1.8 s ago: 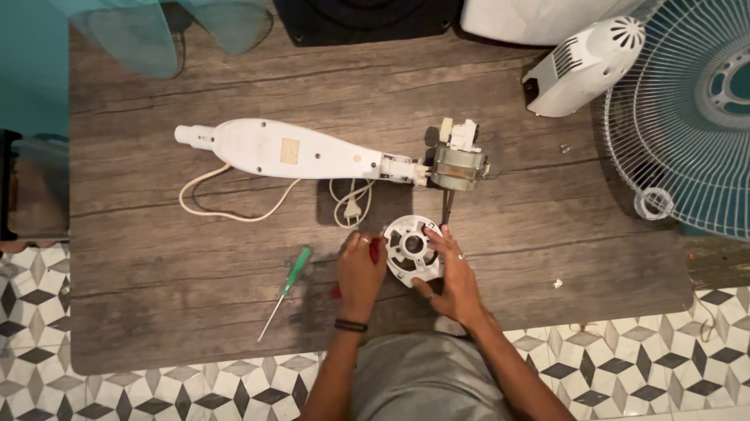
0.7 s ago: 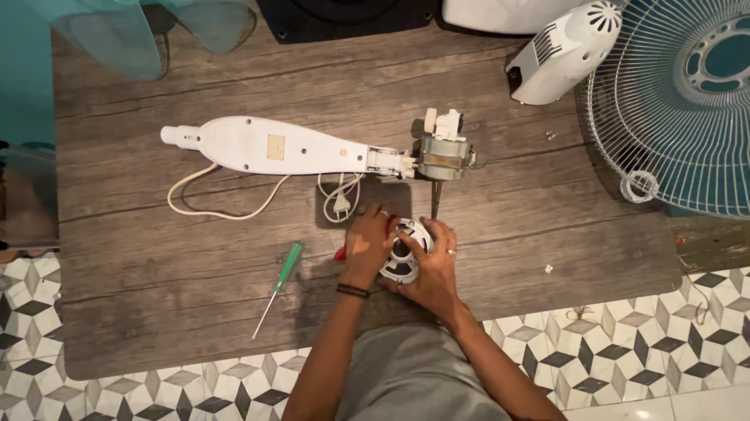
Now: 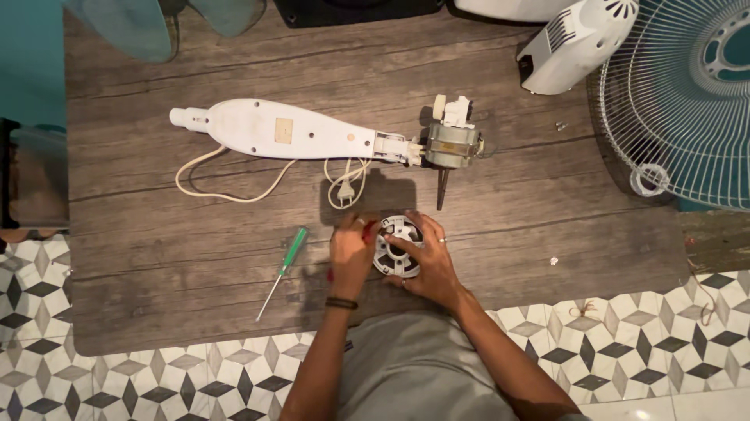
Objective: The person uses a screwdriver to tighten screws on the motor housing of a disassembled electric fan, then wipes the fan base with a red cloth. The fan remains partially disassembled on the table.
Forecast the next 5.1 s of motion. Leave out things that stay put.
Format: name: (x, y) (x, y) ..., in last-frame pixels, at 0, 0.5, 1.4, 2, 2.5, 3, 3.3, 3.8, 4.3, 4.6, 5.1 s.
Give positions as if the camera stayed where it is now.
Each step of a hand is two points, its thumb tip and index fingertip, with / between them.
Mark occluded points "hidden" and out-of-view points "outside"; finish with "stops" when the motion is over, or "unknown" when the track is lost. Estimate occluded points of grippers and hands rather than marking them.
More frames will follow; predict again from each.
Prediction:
red cloth: (369, 232) (362, 242) (357, 261) (384, 219) (366, 233) (380, 237) (383, 231) (378, 248) (387, 225) (367, 241) (382, 225)
left hand: (377, 224)/(376, 220) (369, 233)/(361, 230) (366, 247)/(362, 243) (388, 204)/(385, 200) (373, 223)/(362, 215) (383, 232)/(383, 223) (388, 221)/(384, 212) (382, 243)/(381, 233) (391, 214)/(387, 209) (373, 229)/(366, 229) (387, 217)/(385, 209)
right hand: (389, 282)/(389, 239) (389, 288)/(383, 249) (385, 264)/(405, 220) (388, 264)/(402, 218) (405, 264)/(400, 223) (391, 270)/(403, 232) (392, 270)/(403, 231) (393, 270)/(415, 221) (392, 271)/(410, 225) (397, 278)/(399, 227) (391, 281)/(410, 228)

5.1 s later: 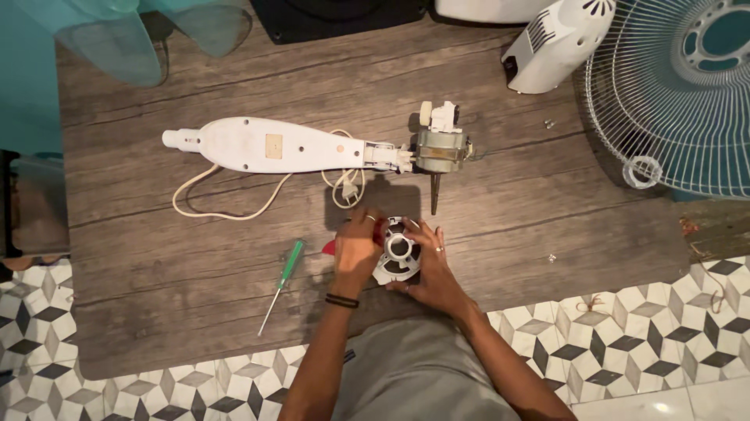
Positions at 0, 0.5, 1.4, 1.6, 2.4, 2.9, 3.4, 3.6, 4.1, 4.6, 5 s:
red cloth: (377, 233) (376, 245) (370, 273) (372, 278) (379, 278) (380, 268) (380, 268) (380, 266) (380, 241) (377, 235) (372, 242)
left hand: (382, 224)/(380, 217) (371, 249)/(381, 230) (372, 272)/(374, 254) (378, 276)/(374, 259) (389, 265)/(384, 254) (385, 269)/(377, 252) (381, 265)/(385, 243) (384, 267)/(381, 248) (379, 246)/(379, 227) (379, 240)/(379, 220) (371, 245)/(376, 227)

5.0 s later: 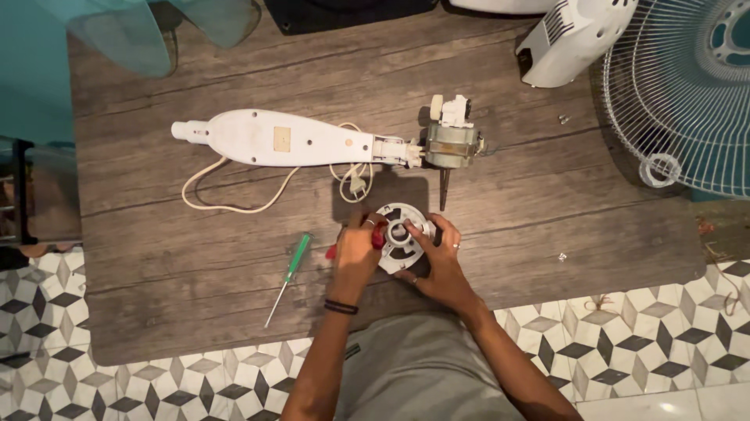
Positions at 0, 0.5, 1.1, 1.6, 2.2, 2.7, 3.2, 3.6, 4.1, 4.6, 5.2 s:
red cloth: (379, 235) (374, 251) (380, 238) (384, 243) (385, 233) (393, 233) (386, 231) (391, 236) (391, 234) (391, 241) (379, 230)
left hand: (377, 237)/(382, 220) (383, 244)/(376, 243) (382, 239)/(383, 221) (387, 247)/(382, 230) (383, 238)/(387, 214) (389, 230)/(393, 217) (383, 230)/(384, 211) (388, 230)/(392, 214) (388, 234)/(393, 212) (387, 242)/(396, 219) (379, 229)/(383, 216)

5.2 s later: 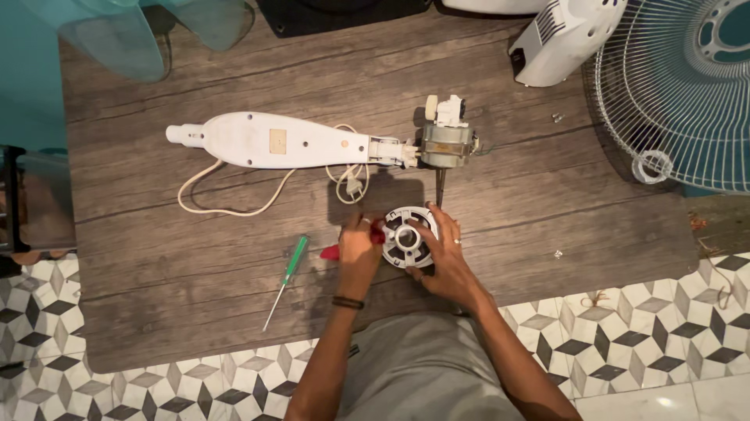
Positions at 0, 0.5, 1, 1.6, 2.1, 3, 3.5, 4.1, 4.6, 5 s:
red cloth: (376, 233) (384, 234) (388, 226) (394, 225) (384, 235) (385, 239) (387, 224) stops
left hand: (376, 231)/(379, 219) (383, 233)/(386, 217) (388, 228)/(392, 211) (392, 229)/(404, 218) (384, 236)/(387, 223) (392, 231)/(389, 227) (397, 218)/(388, 218) (401, 207)/(390, 208) (398, 215)/(389, 215) (400, 209)/(393, 207)
right hand: (409, 270)/(409, 224) (408, 270)/(410, 224) (408, 270)/(410, 223) (408, 272)/(417, 220) (422, 265)/(419, 229) (410, 250)/(431, 212) (410, 250)/(431, 211) (411, 248)/(430, 212) (412, 248)/(430, 211) (414, 250)/(424, 211)

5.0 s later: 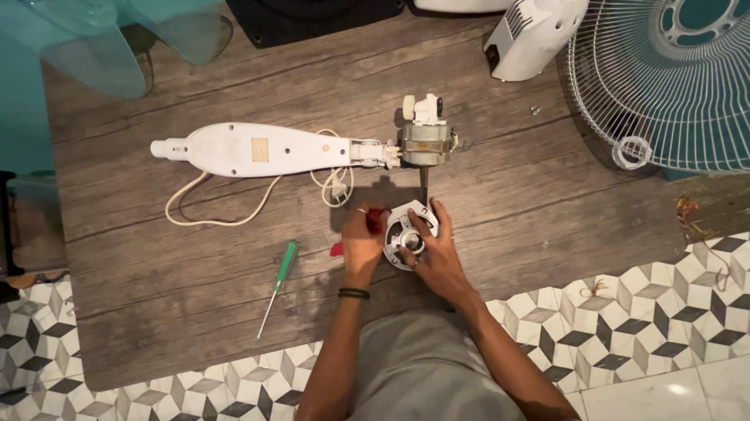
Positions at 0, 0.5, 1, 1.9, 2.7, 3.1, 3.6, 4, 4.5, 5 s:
round white motor cover: (410, 235) (413, 235) (420, 231) (423, 235) (393, 239) stops
red cloth: (375, 221) (384, 265) (395, 211) (386, 234) (346, 251) (368, 274) (359, 222) (354, 256) (366, 252) (381, 276)
left hand: (388, 211)/(381, 210) (391, 255)/(390, 247) (395, 211)/(396, 199) (393, 228)/(392, 221) (357, 238)/(342, 239) (372, 264)/(371, 255) (370, 215)/(358, 216) (362, 247)/(356, 247) (367, 249)/(362, 233) (384, 272)/(383, 257)
right hand: (403, 251)/(410, 212) (409, 241)/(409, 221) (411, 237)/(411, 216) (417, 243)/(427, 219) (403, 253)/(384, 237) (398, 252)/(383, 232) (396, 251)/(383, 233) (394, 250)/(394, 218) stops

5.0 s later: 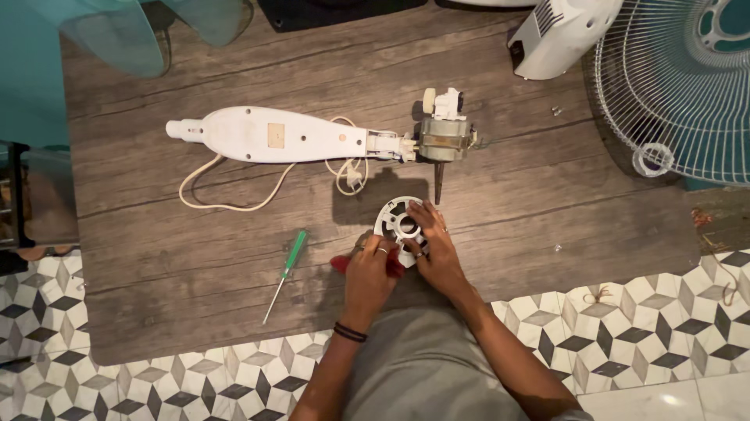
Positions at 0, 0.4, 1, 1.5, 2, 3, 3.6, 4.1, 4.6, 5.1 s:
red cloth: (391, 265) (395, 269) (385, 260) (366, 251) (373, 240) (370, 251) (371, 229) (375, 222) (390, 227) (391, 238)
left hand: (395, 262)/(394, 247) (397, 268)/(400, 251) (399, 247)/(393, 238) (375, 236)/(372, 232) (377, 242)/(371, 220) (374, 251)/(374, 234) (372, 232)/(365, 207) (369, 224)/(374, 206) (381, 233)/(388, 209) (389, 247)/(386, 217)
right hand: (406, 242)/(410, 211) (406, 241)/(410, 210) (405, 249)/(400, 233) (443, 232)/(438, 206) (386, 267)/(404, 212) (385, 267)/(405, 212) (390, 266)/(398, 210) (392, 263)/(396, 205) (390, 261)/(397, 208) (399, 254)/(401, 204)

